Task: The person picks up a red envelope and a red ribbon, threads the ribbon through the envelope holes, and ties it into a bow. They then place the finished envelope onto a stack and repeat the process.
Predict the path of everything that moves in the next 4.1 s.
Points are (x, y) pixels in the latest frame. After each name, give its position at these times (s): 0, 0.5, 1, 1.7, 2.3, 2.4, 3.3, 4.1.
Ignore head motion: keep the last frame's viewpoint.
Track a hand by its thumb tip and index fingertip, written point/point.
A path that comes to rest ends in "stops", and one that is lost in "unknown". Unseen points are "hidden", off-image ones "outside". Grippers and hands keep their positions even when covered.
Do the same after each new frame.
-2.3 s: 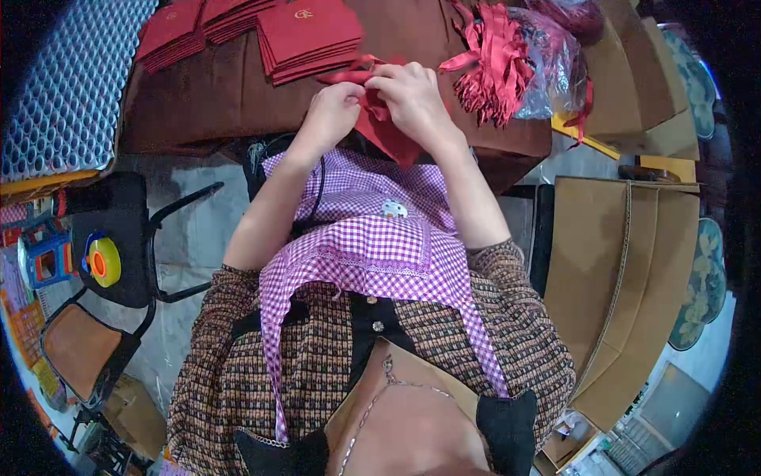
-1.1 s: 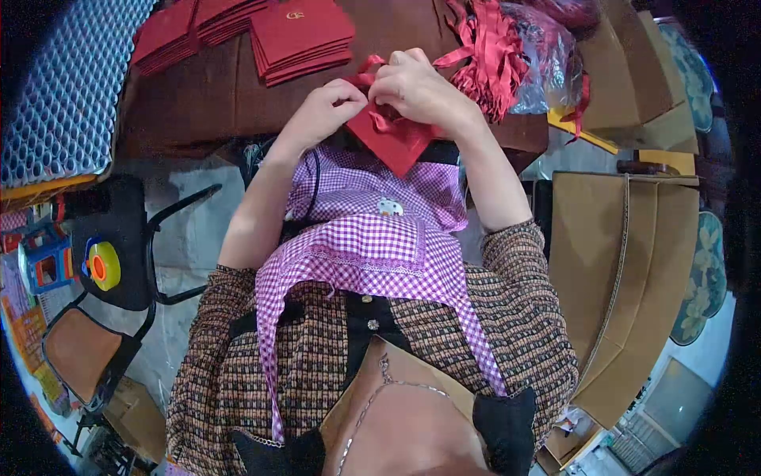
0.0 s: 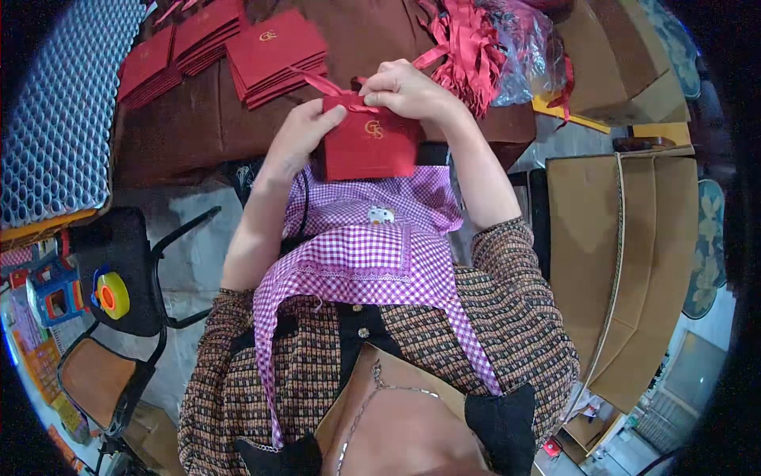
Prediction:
red paper gift bag with gold logo: (370, 138) (365, 135) (372, 150) (367, 141) (367, 132) (365, 121) outside outside
red satin ribbon: (352, 101) (366, 101) (381, 120) (372, 107) (359, 89) (352, 79) outside outside
left hand: (341, 109)/(348, 108) (330, 99)/(341, 91) (353, 113)/(364, 109) (333, 106)/(347, 98) (326, 101)/(340, 96) (325, 92)/(338, 86) (346, 102)/(346, 98) (293, 24)/(273, 22)
right hand: (370, 101)/(366, 96) (395, 81)/(389, 83) (372, 83)/(375, 87) (422, 93)/(416, 106) (421, 80)/(433, 61) (401, 146)/(391, 87) (370, 4)/outside (418, 69)/(419, 63)

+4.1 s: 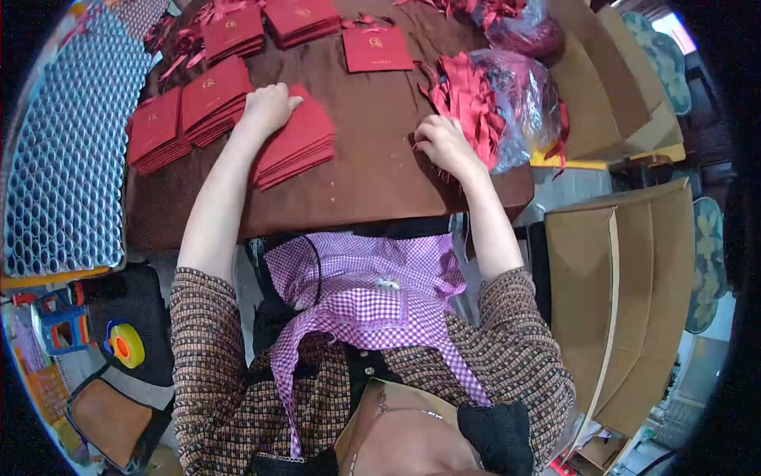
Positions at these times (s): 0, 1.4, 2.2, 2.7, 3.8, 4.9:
red paper gift bag with gold logo: (293, 129) (377, 199) (381, 215) (377, 217) (379, 218) (384, 224)
red satin ribbon: hidden (431, 155) (426, 193) (372, 177) (374, 182) (367, 188)
left hand: (299, 99)/(279, 94) (357, 160)/(358, 145) (360, 190)/(358, 166) (362, 190)/(361, 167) (359, 187)/(362, 172) (344, 175)/(346, 181)
right hand: (421, 145)/(422, 138) (403, 177)/(406, 172) (372, 182)/(378, 180) (374, 180)/(377, 179) (377, 172)/(368, 165) (384, 183)/(380, 180)

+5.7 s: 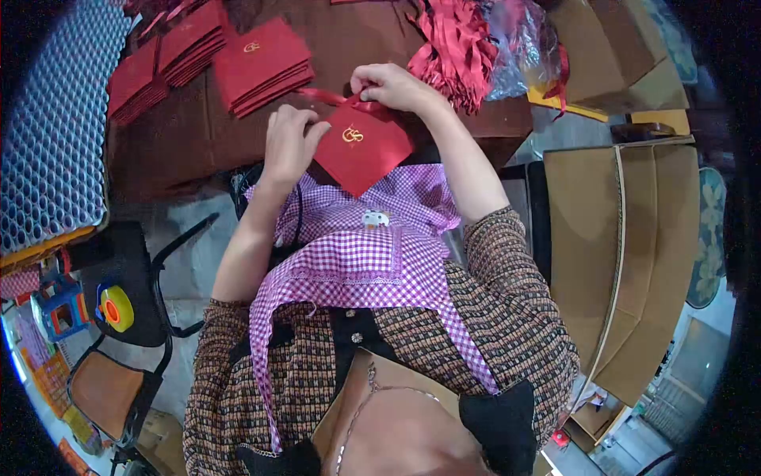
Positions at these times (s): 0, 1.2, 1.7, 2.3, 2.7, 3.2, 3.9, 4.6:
red paper gift bag with gold logo: (361, 144) (353, 127) (351, 125) (351, 124) (352, 120) (357, 114) (359, 119) (358, 121)
red satin ribbon: (345, 101) (358, 76) (361, 70) (357, 74) (333, 84) (343, 84) (337, 86) (332, 94)
right hand: (365, 96)/(358, 90) (421, 48)/(416, 40) (422, 54)/(409, 47) (425, 44)/(419, 39) (338, 110)/(334, 103) (333, 121)/(340, 118) (337, 119)/(343, 117) (333, 125)/(340, 120)

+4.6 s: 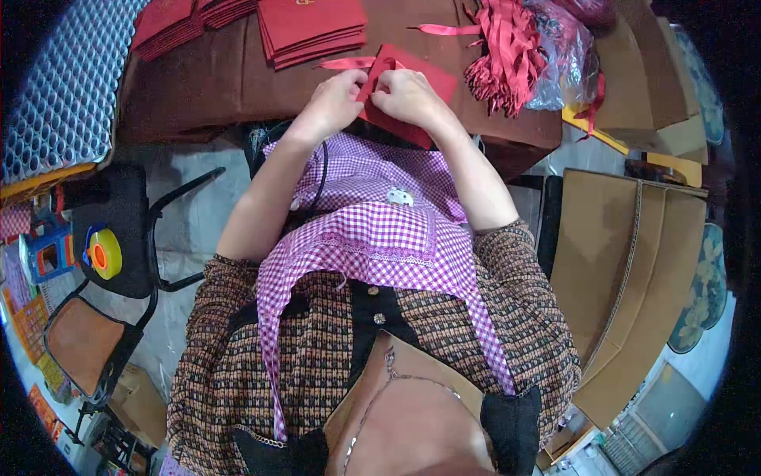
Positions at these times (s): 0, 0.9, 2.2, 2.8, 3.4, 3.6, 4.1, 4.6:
red paper gift bag with gold logo: (403, 98) (404, 99) (410, 115) (419, 115) (427, 113) (424, 119) (409, 139) (412, 155)
red satin ribbon: (383, 65) (381, 64) (395, 124) (415, 122) (421, 129) (419, 135) (406, 149) (412, 107)
left hand: (363, 100)/(365, 85) (360, 100)/(367, 82) (378, 92)/(384, 84) (388, 101)/(391, 94) (400, 95)/(408, 90) (406, 103)/(412, 97) (395, 96)/(400, 88) (383, 117)/(386, 109)
right hand: (378, 96)/(384, 93) (378, 96)/(386, 91) (409, 85)/(408, 83) (420, 90)/(420, 88) (415, 100)/(408, 88) (416, 104)/(408, 96) (412, 102)/(402, 96) (453, 57)/(442, 60)

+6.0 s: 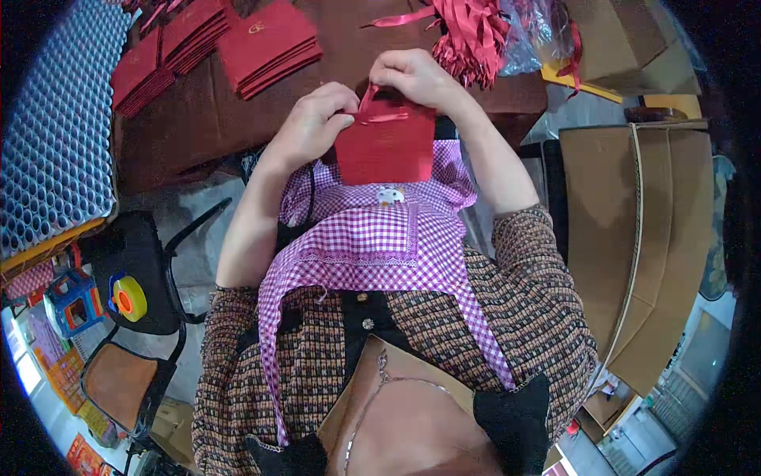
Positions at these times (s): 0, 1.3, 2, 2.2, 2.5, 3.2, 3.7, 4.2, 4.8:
red paper gift bag with gold logo: (384, 142) (367, 108) (352, 90) (339, 89) (345, 95) (341, 99) (343, 100) (343, 103) (349, 111)
red satin ribbon: (375, 112) (341, 74) hidden hidden hidden hidden (263, 111) (266, 108) (278, 112)
red satin ribbon: (404, 18) (404, 18) (404, 18) (404, 18) (425, 11) (401, 46) (401, 49) (399, 53) (348, 78)
left hand: (348, 118)/(350, 111) (309, 93)/(313, 91) (309, 78)/(304, 78) (307, 83)/(306, 78) (312, 82)/(313, 76) (316, 81)/(315, 70) (318, 83)/(316, 67) (318, 84)/(313, 68) (321, 84)/(324, 71)
right hand: (373, 77)/(373, 79) (403, 119)/(381, 90) (379, 91)/(366, 87) (397, 41)/(402, 25) (371, 23)/(372, 15) (329, 69)/(331, 62) (330, 64)/(332, 63) (328, 68)/(333, 65) (338, 67)/(330, 62)

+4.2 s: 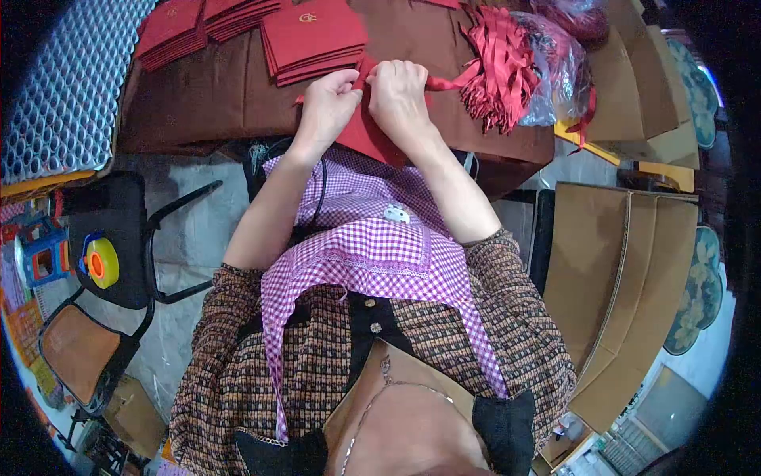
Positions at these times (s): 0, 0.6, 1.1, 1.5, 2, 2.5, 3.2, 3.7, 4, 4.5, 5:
red paper gift bag with gold logo: (376, 117) (383, 127) (386, 138) (383, 140) (383, 136) (382, 127) (395, 112) stops
red satin ribbon: (298, 101) (309, 108) (318, 114) (326, 119) (294, 108) (283, 115) hidden hidden hidden hidden hidden
red satin ribbon: (440, 83) (389, 93) (384, 108) (381, 100) (390, 108) (387, 95) (385, 79) stops
left hand: (356, 92)/(355, 74) (363, 94)/(368, 81) (362, 98)/(364, 95) (315, 76)/(315, 64) (356, 121)/(342, 115) (348, 109)/(343, 107) (348, 118)/(362, 93) (344, 112)/(355, 92) (342, 115)/(349, 94) (342, 117)/(347, 104) (344, 119)/(350, 102)
right hand: (371, 79)/(377, 78) (384, 82)/(379, 75) (384, 91)/(379, 88) (397, 94)/(393, 87) (444, 67)/(449, 69) (432, 75)/(440, 76) (378, 107)/(375, 98) (372, 107)/(373, 102) (370, 107)/(373, 101) (373, 108)/(372, 102) (377, 106)/(378, 97)

